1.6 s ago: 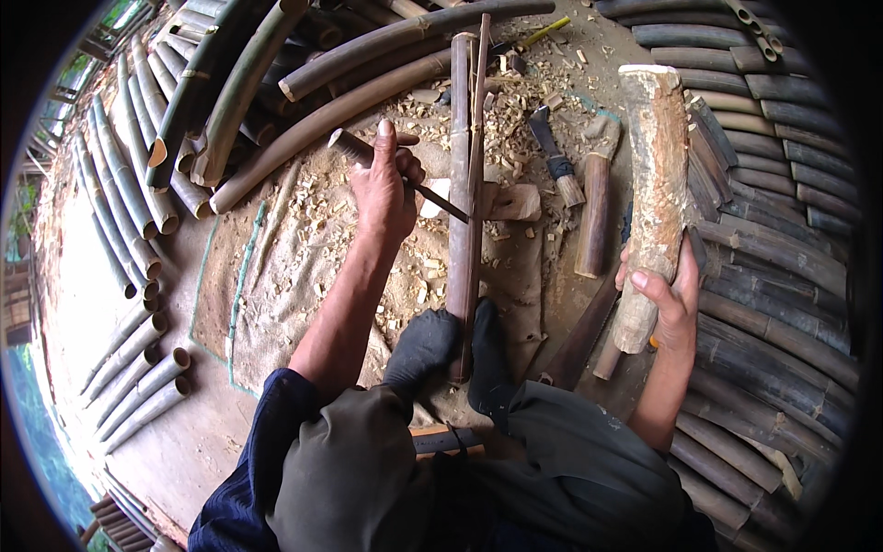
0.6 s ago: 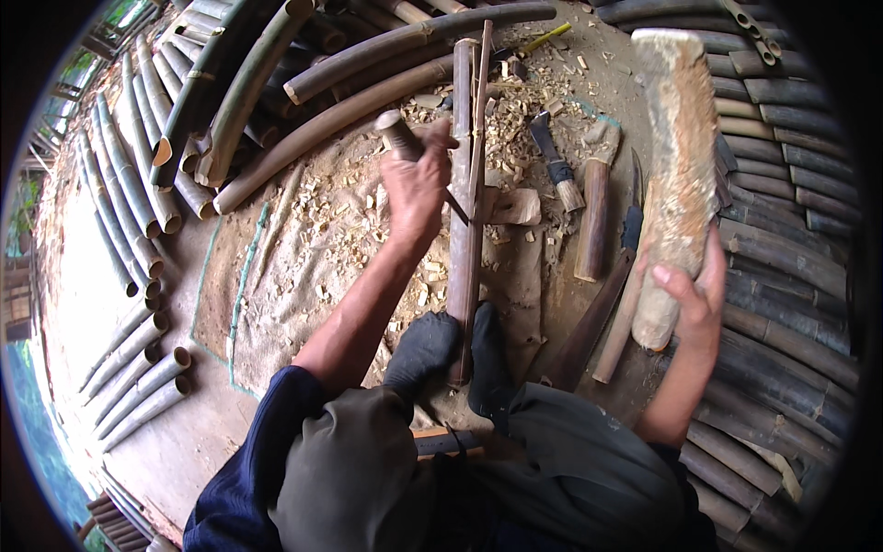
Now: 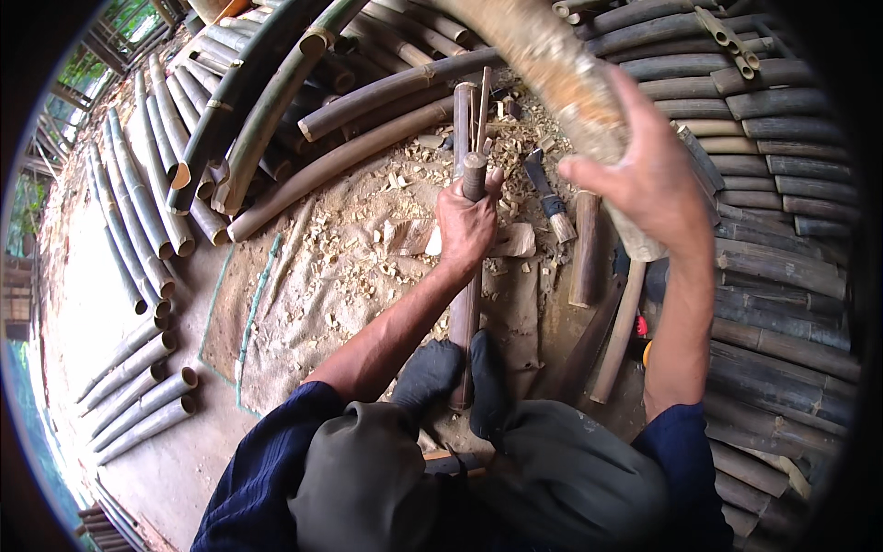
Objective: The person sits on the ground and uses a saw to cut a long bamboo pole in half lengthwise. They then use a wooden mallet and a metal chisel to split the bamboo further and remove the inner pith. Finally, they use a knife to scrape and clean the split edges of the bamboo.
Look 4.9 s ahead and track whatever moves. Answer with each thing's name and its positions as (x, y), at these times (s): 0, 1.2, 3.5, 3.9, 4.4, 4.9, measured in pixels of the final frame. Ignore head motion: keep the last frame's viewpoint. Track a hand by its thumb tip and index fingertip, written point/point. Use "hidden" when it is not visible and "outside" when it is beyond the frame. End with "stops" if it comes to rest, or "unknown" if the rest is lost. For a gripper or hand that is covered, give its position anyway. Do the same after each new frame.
wooden-handled metal chisel: (472, 193) (405, 278) (407, 298) (457, 289) (462, 308) (424, 294)
wooden log mallet: (577, 97) (647, 224) (576, 227) (607, 143) (479, 246) (602, 249)
left hand: (497, 174)/(490, 202) (392, 235)/(406, 252) (403, 258)/(409, 279) (486, 270)/(479, 289) (492, 278)/(492, 286) (432, 257)/(427, 275)
right hand: (573, 157)/(579, 74) (640, 296)/(646, 244) (586, 311)/(588, 239) (572, 235)/(584, 170) (556, 302)/(550, 226) (597, 297)/(616, 244)

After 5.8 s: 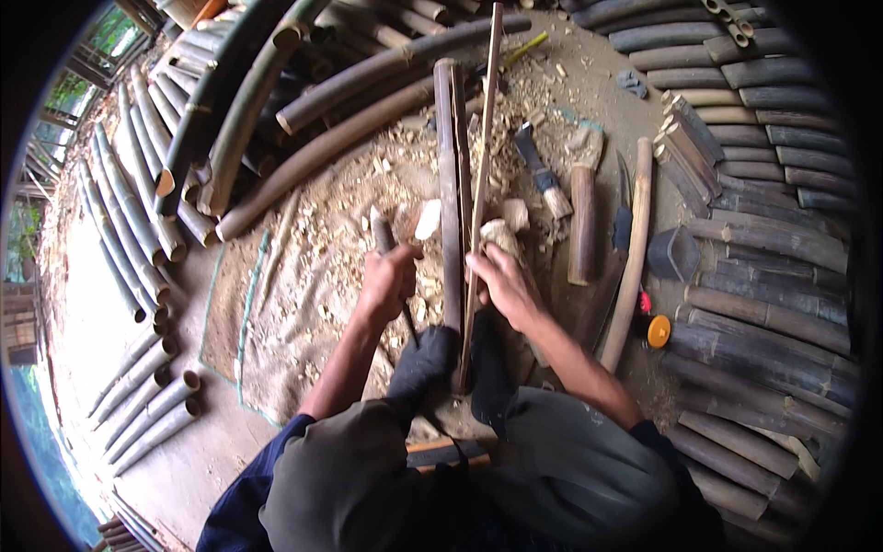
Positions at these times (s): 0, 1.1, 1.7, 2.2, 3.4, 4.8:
wooden-handled metal chisel: (395, 280) (294, 168) (339, 165) (374, 126) (477, 156) (546, 146)
wooden log mallet: (508, 269) (508, 269) (508, 269) (513, 279) (513, 92) (707, 220)
thin bamboo strip: (481, 186) (318, 113) hidden hidden hidden hidden
left hand: (415, 250)/(413, 259) (315, 118)/(306, 137) (333, 133)/(338, 131) (354, 99)/(373, 105) (486, 141)/(489, 140) (565, 167)/(555, 165)
right hand: (470, 253)/(471, 262) (551, 277)/(547, 265) (445, 290)/(475, 280) (470, 296)/(498, 271) (543, 182)/(552, 80) (691, 254)/(679, 227)

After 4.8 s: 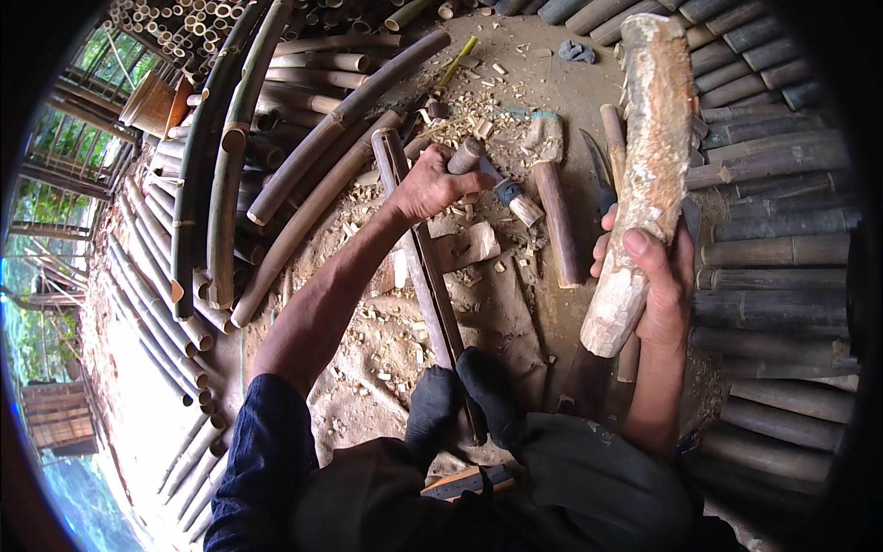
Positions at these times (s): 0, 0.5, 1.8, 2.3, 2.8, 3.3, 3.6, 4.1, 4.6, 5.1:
wooden-handled metal chisel: (444, 177) (416, 204) (321, 361) stops
wooden log mallet: (648, 182) (457, 174) (517, 333) stops
split brown bamboo pole: (429, 280) (429, 280) (437, 288) (442, 302) (446, 303) (445, 303) (447, 303) (443, 306) stops
curved knife with wrapped wooden handle: (504, 188) (504, 188) (504, 188) (491, 304) (475, 329) (462, 298) (476, 328) (467, 313) (476, 326) (473, 319)
left hand: (493, 180)/(487, 180) (458, 212)/(468, 193) (458, 330)/(452, 320) (462, 325)/(441, 312) (468, 320)/(456, 308) stops
right hand: (640, 232)/(627, 201) (485, 246)/(517, 177) (504, 199)/(510, 172) (487, 285)/(477, 277) (466, 309)/(459, 308) (453, 275)/(446, 271) (468, 306)/(463, 299) (456, 292)/(451, 285) (468, 305)/(461, 299) (463, 297)/(460, 295)

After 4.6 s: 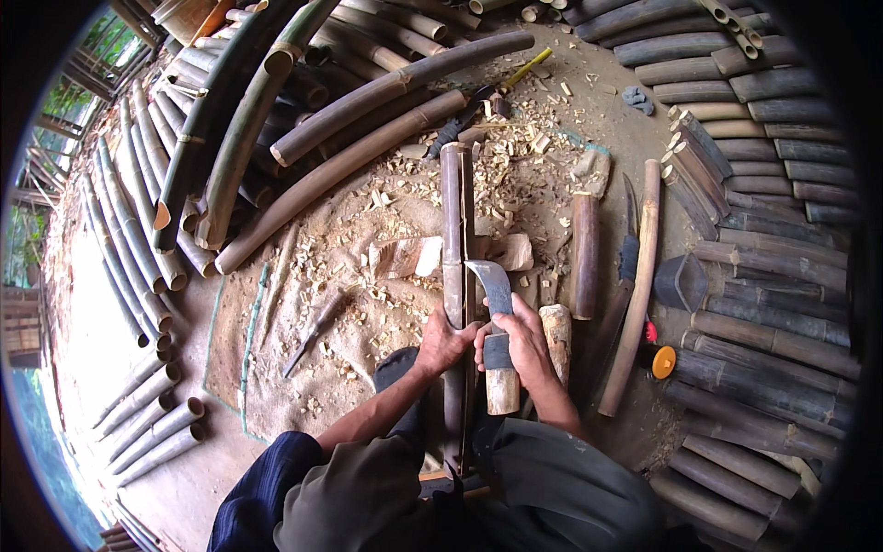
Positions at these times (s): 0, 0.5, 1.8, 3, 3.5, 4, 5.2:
curved knife with wrapped wooden handle: (498, 335) (495, 327) (492, 210) (493, 325) (486, 318) (484, 316) (478, 249)
right hand: (497, 313)/(488, 304) (492, 304)/(488, 300) (488, 182)/(483, 180) (489, 337)/(490, 290) (477, 329)/(487, 286) (466, 322)/(481, 280) (462, 245)/(480, 219)

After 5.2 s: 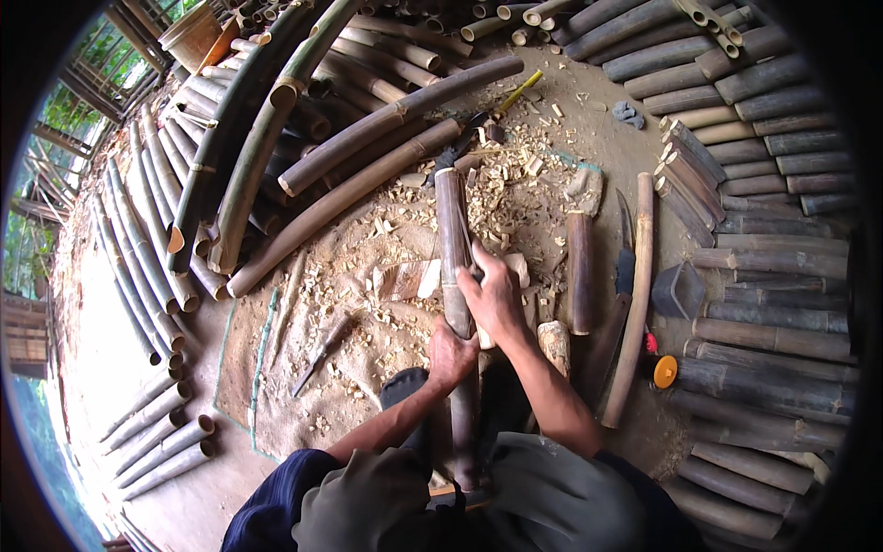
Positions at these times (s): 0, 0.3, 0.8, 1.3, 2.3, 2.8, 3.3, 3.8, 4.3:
curved knife with wrapped wooden handle: (475, 272) (488, 268) (484, 338) (468, 251) (490, 344) (479, 279) (492, 269) (484, 334) (487, 248)
left hand: (480, 332)/(451, 325) (480, 340)/(455, 326) (484, 335)/(456, 324) (478, 337)/(453, 328) (482, 340)/(450, 332) (484, 337)/(448, 331) (475, 340)/(467, 329) (478, 336)/(470, 324) (477, 333)/(453, 320)
right hand: (458, 269)/(476, 244) (471, 269)/(479, 246) (473, 339)/(483, 304) (458, 241)/(472, 224) (482, 330)/(480, 322) (471, 263)/(471, 253) (479, 256)/(476, 243) (469, 332)/(480, 294) (477, 235)/(483, 212)

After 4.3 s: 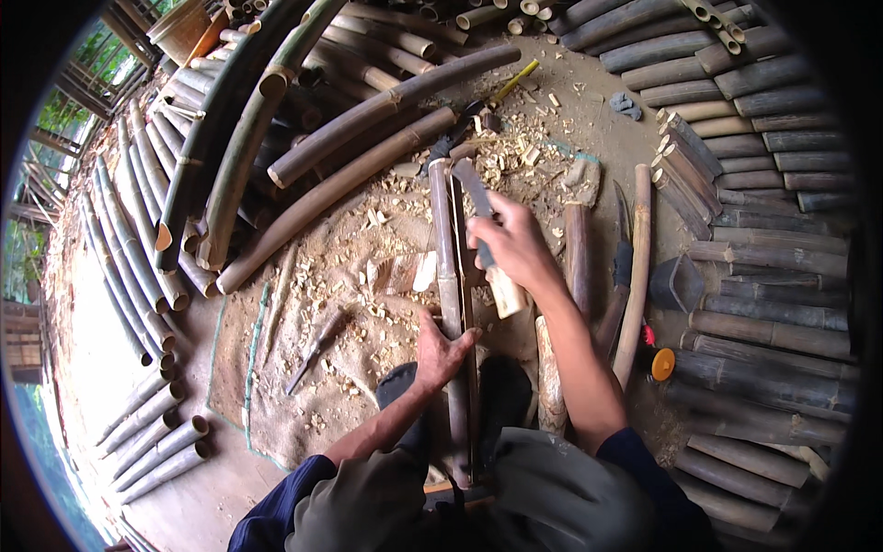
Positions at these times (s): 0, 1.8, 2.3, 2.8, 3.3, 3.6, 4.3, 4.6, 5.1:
split brown bamboo pole: (454, 315) (452, 271) stops
curved knife with wrapped wooden handle: (488, 237) (503, 412) (496, 408) (485, 397) (495, 410) (483, 388) (493, 411) (490, 402) (492, 402)
left hand: (477, 325)/(451, 311) (467, 375)/(453, 357) stops
right hand: (479, 223)/(484, 199) (502, 401)/(489, 392) (493, 395)/(482, 388) (474, 379)/(477, 383) (489, 393)/(481, 390) (477, 371)/(477, 373) (490, 395)/(482, 395) (489, 384)/(479, 382) (490, 385)/(479, 382)

